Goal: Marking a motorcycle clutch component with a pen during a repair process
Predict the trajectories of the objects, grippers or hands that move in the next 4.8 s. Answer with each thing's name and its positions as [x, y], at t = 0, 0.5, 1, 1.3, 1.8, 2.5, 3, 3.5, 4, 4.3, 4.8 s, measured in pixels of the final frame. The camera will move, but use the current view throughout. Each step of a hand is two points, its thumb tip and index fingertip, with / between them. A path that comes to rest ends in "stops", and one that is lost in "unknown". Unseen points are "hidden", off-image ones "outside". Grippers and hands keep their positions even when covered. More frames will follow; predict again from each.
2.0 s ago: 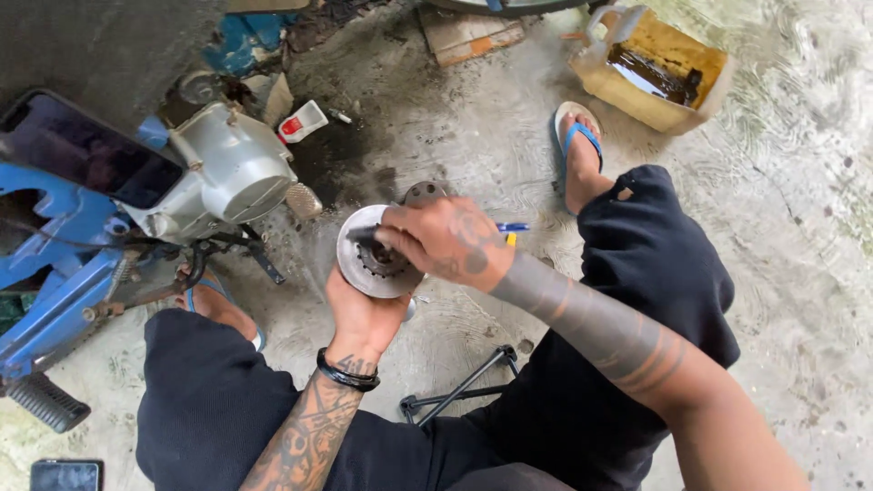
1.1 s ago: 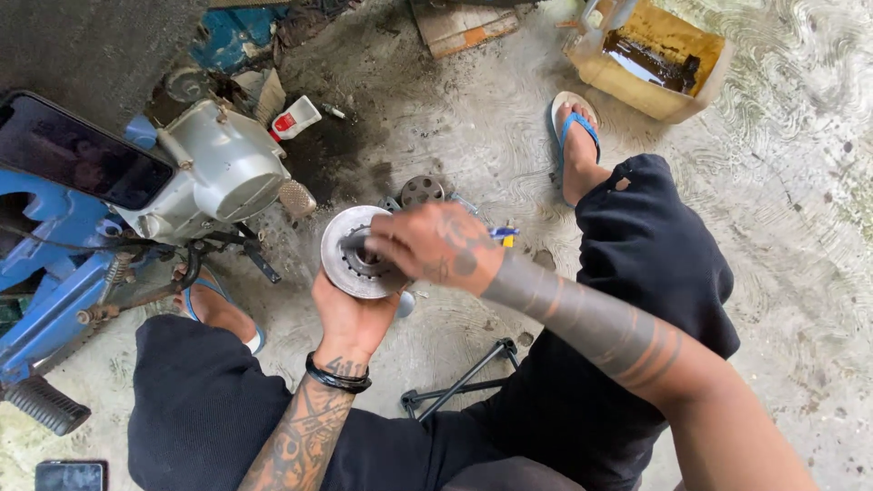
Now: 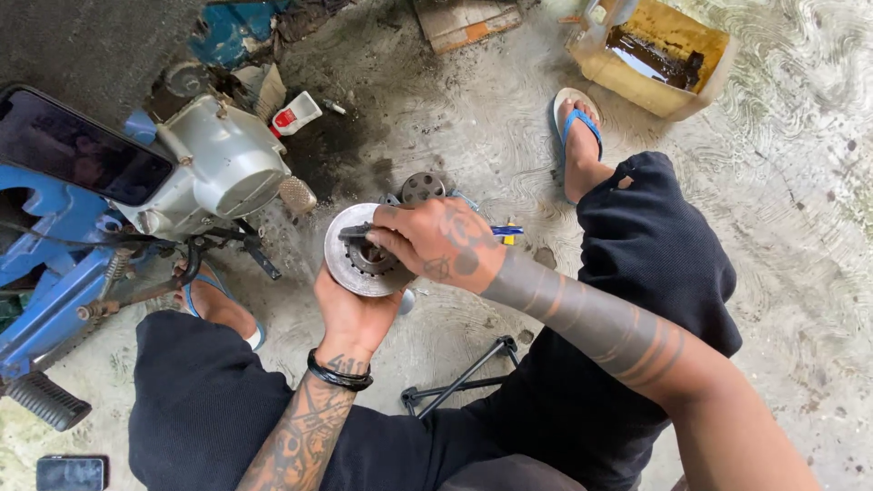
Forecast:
blue pen with dark grey end: [431, 232] [432, 232] [431, 233] [430, 236] [431, 227] [422, 255] [427, 240] stops
right hand: [371, 238]/[369, 236] [371, 237]/[369, 235] [370, 238]/[372, 239] [373, 242]/[376, 242] [375, 232]/[385, 237] [368, 252]/[382, 256] [366, 242]/[382, 247] [368, 248]/[379, 248] [372, 242]/[377, 238] stops

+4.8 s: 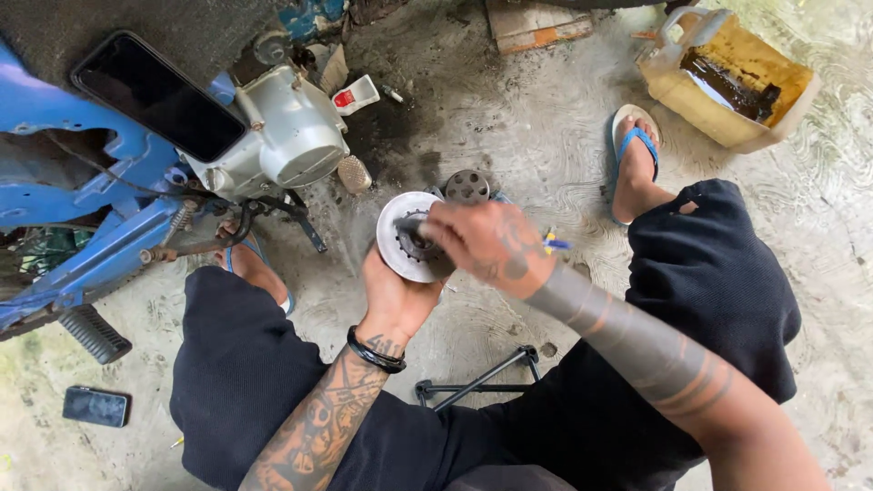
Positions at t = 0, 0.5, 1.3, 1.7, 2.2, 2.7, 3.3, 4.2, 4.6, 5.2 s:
right hand: [424, 227]/[437, 230] [423, 237]/[434, 238] [424, 233]/[434, 231] [423, 232]/[431, 233] [420, 241]/[425, 242] [428, 231]/[438, 230] [436, 235]/[445, 233] [440, 235]/[446, 234] [448, 225]/[456, 221] [444, 224]/[452, 222]

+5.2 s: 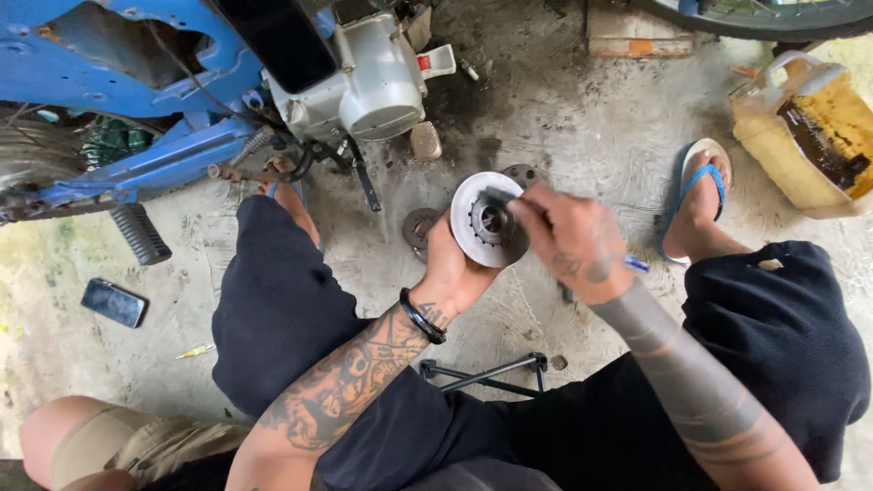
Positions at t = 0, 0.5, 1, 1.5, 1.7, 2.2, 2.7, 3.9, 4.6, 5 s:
round silver metal clutch plate: [490, 220] [484, 221] [488, 220] [481, 225] [474, 224] [480, 224] [488, 222] [491, 274] [522, 362] [546, 344]
blue pen with dark grey end: [565, 229] [538, 252] [560, 248] [558, 234] [544, 261] [535, 251] [553, 247] [611, 233] [572, 346] [596, 326]
left hand: [476, 195]/[493, 198] [471, 205]/[486, 204] [475, 197]/[483, 202] [463, 202]/[478, 207] [454, 209]/[469, 213] [462, 213]/[473, 215] [472, 203]/[482, 208] [476, 248]/[496, 248] [507, 348]/[522, 333] [529, 326]/[545, 322]
right hand: [514, 213]/[521, 212] [497, 229]/[508, 237] [499, 225]/[515, 234] [501, 221]/[510, 224] [490, 235]/[506, 245] [489, 229]/[493, 236] [492, 227]/[510, 235] [542, 225]/[546, 218] [555, 333]/[551, 331] [563, 315]/[562, 318]

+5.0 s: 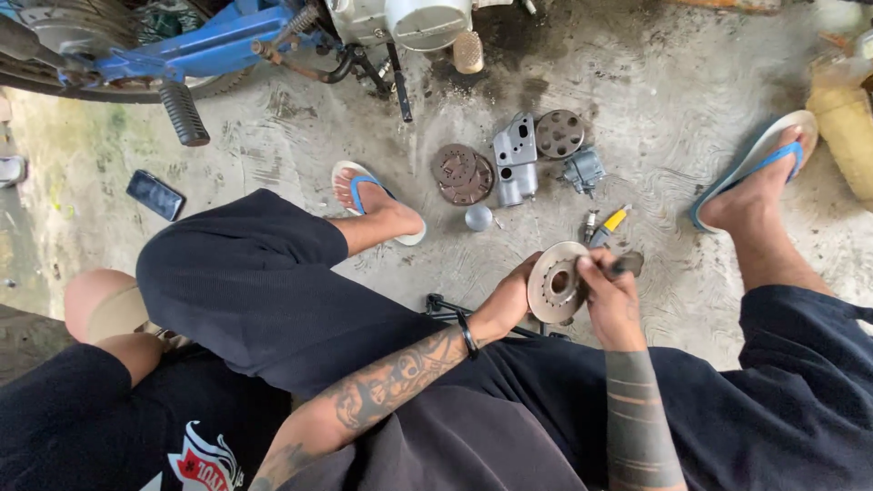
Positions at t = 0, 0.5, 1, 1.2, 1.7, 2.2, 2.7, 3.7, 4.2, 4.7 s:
round silver metal clutch plate: [559, 282] [568, 257] [564, 273] [563, 275] [517, 267] [518, 114] [514, 88] [520, 94] stops
blue pen with dark grey end: [614, 271] [614, 270] [612, 279] [609, 286] [579, 276] [671, 105] [621, 78] stops
left hand: [545, 261]/[562, 259] [378, 242]/[377, 238] [372, 195]/[360, 190] [387, 249]/[394, 241] [512, 301]/[543, 237] [553, 185]/[578, 99] [556, 136]/[567, 50] [536, 127]/[526, 26] [545, 123]/[534, 27] [535, 127]/[534, 35]
right hand: [582, 257]/[580, 260] [599, 242]/[594, 253] [591, 255]/[589, 270] [592, 258]/[590, 273] [558, 231]/[554, 249] [617, 106]/[615, 61] [575, 70]/[582, 67] [576, 69]/[582, 75] [572, 71]/[577, 81] [569, 69]/[571, 76]

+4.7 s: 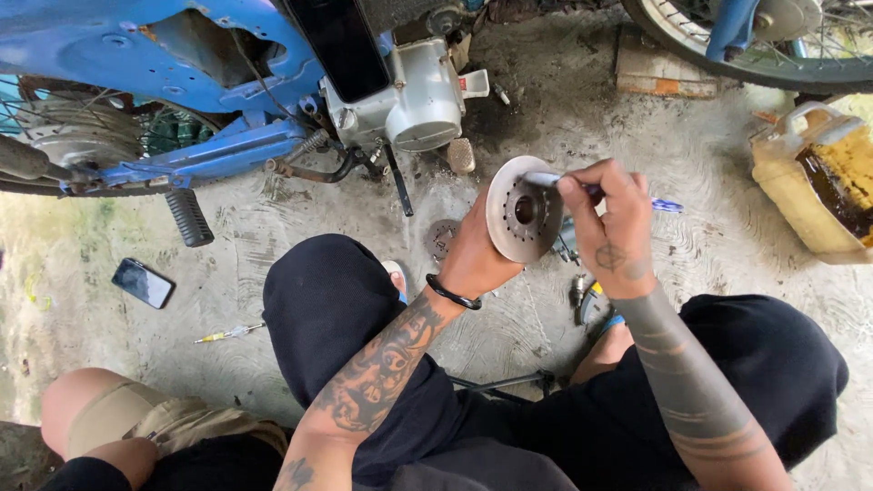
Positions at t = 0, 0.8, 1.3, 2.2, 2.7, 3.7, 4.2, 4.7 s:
round silver metal clutch plate: [524, 209] [533, 206] [540, 225] [546, 233] [556, 242] [546, 229] [548, 229] [536, 230]
blue pen with dark grey end: [602, 192] [583, 193] [595, 209] [620, 219] [630, 220] [579, 251] [597, 239] [623, 232]
left hand: [536, 232]/[530, 160] [547, 238]/[530, 178] [543, 256]/[534, 211] [562, 266]/[552, 199] [569, 278]/[558, 204] [553, 277]/[558, 220] [554, 265]/[563, 226] [559, 275]/[568, 235]
right hand: [560, 184]/[562, 189] [573, 188]/[579, 191] [571, 202]/[580, 205] [589, 214]/[594, 218] [592, 218]/[600, 221] [542, 259]/[550, 256] [551, 255]/[559, 254] [564, 247]/[571, 243]

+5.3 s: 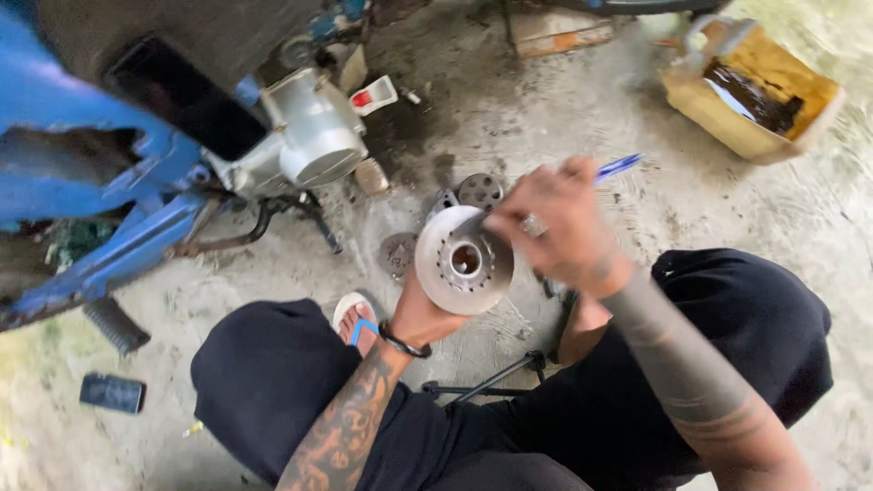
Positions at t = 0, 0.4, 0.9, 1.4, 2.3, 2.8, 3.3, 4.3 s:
round silver metal clutch plate: [464, 259] [457, 258] [459, 260] [457, 252] [451, 250] [449, 243] stops
blue pen with dark grey end: [562, 191] [563, 188] [526, 220] [534, 195] [508, 219] [520, 208] [512, 227] [514, 228]
left hand: [477, 276]/[467, 236] [468, 291]/[470, 250] [487, 284]/[470, 238] [474, 270]/[462, 237] [466, 263]/[465, 244] [464, 251]/[463, 239] [460, 248]/[462, 239] [463, 251]/[444, 230]
right hand: [481, 228]/[498, 228] [484, 231]/[502, 231] [452, 253]/[468, 252] [469, 224]/[484, 225] [455, 239]/[473, 239] [457, 232]/[475, 234] [464, 225]/[476, 228] [468, 223]/[480, 226]

